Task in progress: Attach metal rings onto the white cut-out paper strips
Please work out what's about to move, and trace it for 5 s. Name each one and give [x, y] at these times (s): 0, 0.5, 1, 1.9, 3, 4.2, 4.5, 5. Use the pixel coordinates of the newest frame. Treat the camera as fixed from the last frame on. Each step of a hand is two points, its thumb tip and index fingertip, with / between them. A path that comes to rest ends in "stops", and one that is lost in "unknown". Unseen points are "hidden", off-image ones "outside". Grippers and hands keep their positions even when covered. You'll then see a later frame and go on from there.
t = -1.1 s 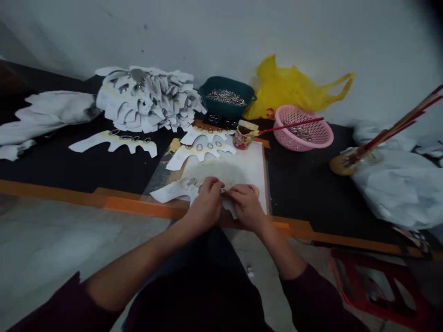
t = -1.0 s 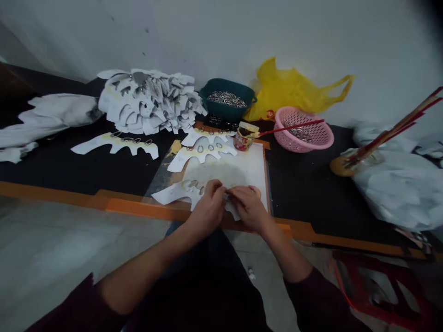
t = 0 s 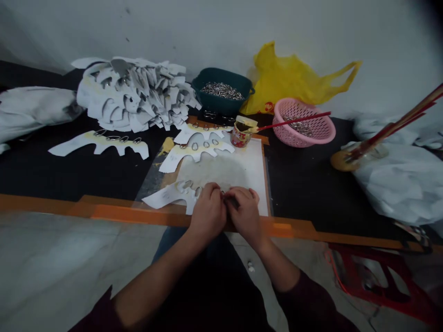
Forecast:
white cut-out strip with metal rings: [188, 194] [188, 194] [189, 195] [189, 195] [190, 193] [189, 202] [175, 218] [184, 215]
left hand: [220, 199]/[225, 199] [221, 200]/[223, 199] [221, 200]/[224, 201] [216, 205]/[225, 204] [222, 203]/[221, 206] [202, 243]/[200, 231] [199, 228]/[199, 212] [207, 226]/[204, 212]
right hand: [229, 199]/[224, 198] [228, 200]/[225, 199] [229, 200]/[224, 200] [230, 198]/[226, 205] [235, 207]/[226, 210] [218, 198]/[224, 199] [206, 226]/[216, 221] [220, 223]/[220, 212]

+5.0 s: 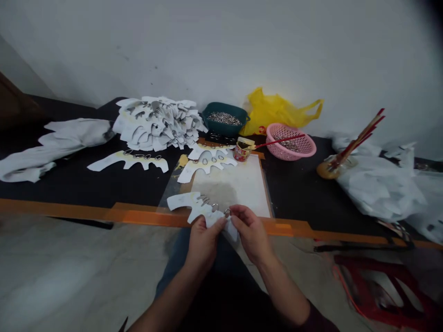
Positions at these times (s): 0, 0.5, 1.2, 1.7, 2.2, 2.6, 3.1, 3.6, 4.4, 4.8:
white cut-out strip with metal rings: [206, 211] [212, 212] [207, 214] [207, 215] [210, 215] [209, 216] [210, 222] [212, 222] [212, 220] [215, 227]
left hand: [226, 218]/[221, 210] [228, 220]/[227, 212] [225, 219]/[225, 218] [221, 221]/[222, 218] [224, 227]/[223, 221] [220, 226]/[218, 214] [219, 228]/[216, 223] [218, 228]/[215, 225] [213, 222]/[212, 217] [214, 222]/[214, 216]
right hand: [235, 215]/[233, 209] [236, 214]/[239, 207] [232, 220]/[232, 208] [227, 223]/[226, 217] [225, 223]/[224, 224] [223, 223]/[221, 225] [218, 224]/[228, 222] [220, 221]/[225, 218] [220, 225]/[224, 210] [222, 226]/[225, 213]

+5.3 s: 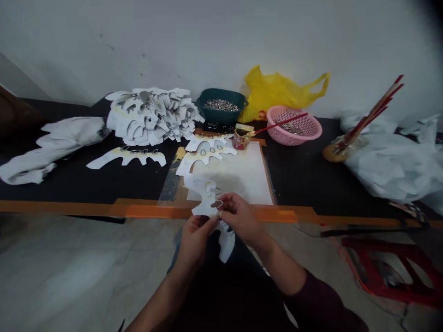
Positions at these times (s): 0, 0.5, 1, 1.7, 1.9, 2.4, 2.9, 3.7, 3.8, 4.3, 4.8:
white cut-out strip with metal rings: [213, 211] [216, 218] [215, 214] [209, 211] [209, 209] [215, 209] [210, 211] [218, 226] [217, 234] [216, 240] [220, 228]
left hand: [219, 216]/[217, 209] [220, 215]/[220, 211] [222, 216]/[221, 210] [211, 216]/[216, 210] [221, 217]/[219, 207] [227, 220]/[223, 208] [221, 217]/[215, 205] [220, 220]/[220, 213] [219, 222]/[218, 214] [209, 213]/[213, 211] [214, 217]/[209, 211]
right hand: [219, 213]/[220, 201] [223, 221]/[220, 207] [222, 222]/[218, 205] [225, 218]/[228, 203] [224, 219]/[226, 204] [233, 213]/[228, 208] [228, 215]/[227, 204] [210, 209]/[210, 206] [210, 209]/[210, 204] [217, 193]/[217, 201] [219, 193]/[220, 195]

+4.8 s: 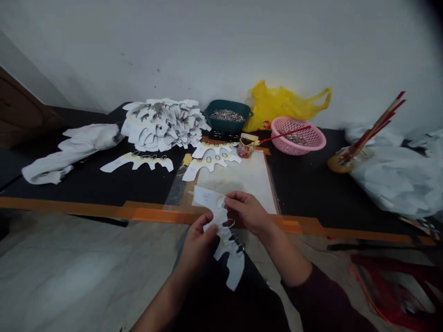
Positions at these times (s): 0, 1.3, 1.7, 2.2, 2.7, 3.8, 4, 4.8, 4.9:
white cut-out strip with metal rings: [224, 234] [229, 219] [229, 217] [224, 217] [206, 201] [205, 207] [204, 207] [202, 212] [202, 211]
left hand: [218, 223]/[214, 217] [221, 242]/[226, 238] [226, 215]/[219, 210] [223, 216]/[217, 212] [216, 202]/[211, 202] [209, 207]/[210, 204] [207, 206]/[210, 204] [200, 206]/[200, 201] [201, 206]/[201, 202]
right hand: [224, 199]/[225, 201] [236, 212]/[232, 206] [237, 209]/[232, 207] [220, 205]/[217, 208] [214, 194]/[213, 197] [211, 204]/[208, 207] [210, 202]/[208, 206] [210, 201]/[206, 205] [206, 198]/[202, 200]

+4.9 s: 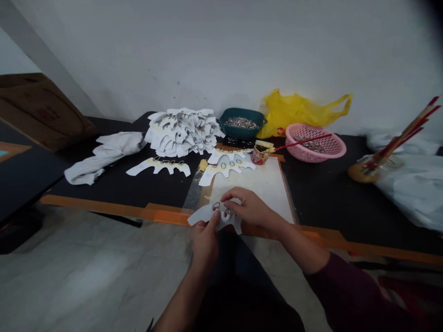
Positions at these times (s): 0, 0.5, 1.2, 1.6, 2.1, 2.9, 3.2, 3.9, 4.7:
white cut-out strip with metal rings: [221, 216] [220, 220] [218, 214] [225, 213] [231, 217] [177, 116] [161, 96] [174, 107] [174, 107]
left hand: [219, 210]/[218, 207] [216, 211]/[217, 212] [225, 214]/[221, 213] [217, 211]/[219, 208] [234, 216]/[228, 210] [176, 107]/[170, 105] [170, 95]/[163, 96] [212, 175]/[208, 171] [179, 164]/[181, 163]
right hand: [225, 203]/[220, 205] [222, 207]/[218, 211] [220, 197]/[217, 200] [233, 204]/[231, 205] [239, 207]/[239, 211] [243, 182]/[237, 188] [244, 194]/[241, 201] [249, 171]/[245, 165] [262, 172]/[261, 171]

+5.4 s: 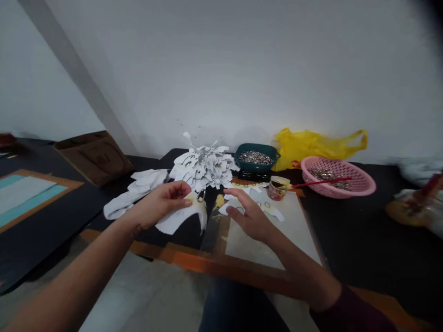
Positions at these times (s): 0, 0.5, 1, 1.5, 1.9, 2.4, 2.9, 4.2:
white cut-out strip with metal rings: [185, 210] [306, 232] [268, 242] [279, 244] [271, 240] [273, 241] [276, 245] [269, 242]
left hand: [194, 203]/[190, 197] [309, 225]/[300, 219] [260, 243]/[260, 242] [287, 276]/[284, 257] [287, 274]/[284, 258] [285, 275]/[282, 255] [287, 279]/[281, 260] [270, 254]/[266, 243]
right hand: [227, 207]/[223, 193] [313, 214]/[313, 214] [282, 240]/[280, 234] [281, 238]/[281, 235] [283, 238]/[281, 242] [286, 229]/[283, 231] [276, 236]/[273, 241] [278, 238]/[274, 240]

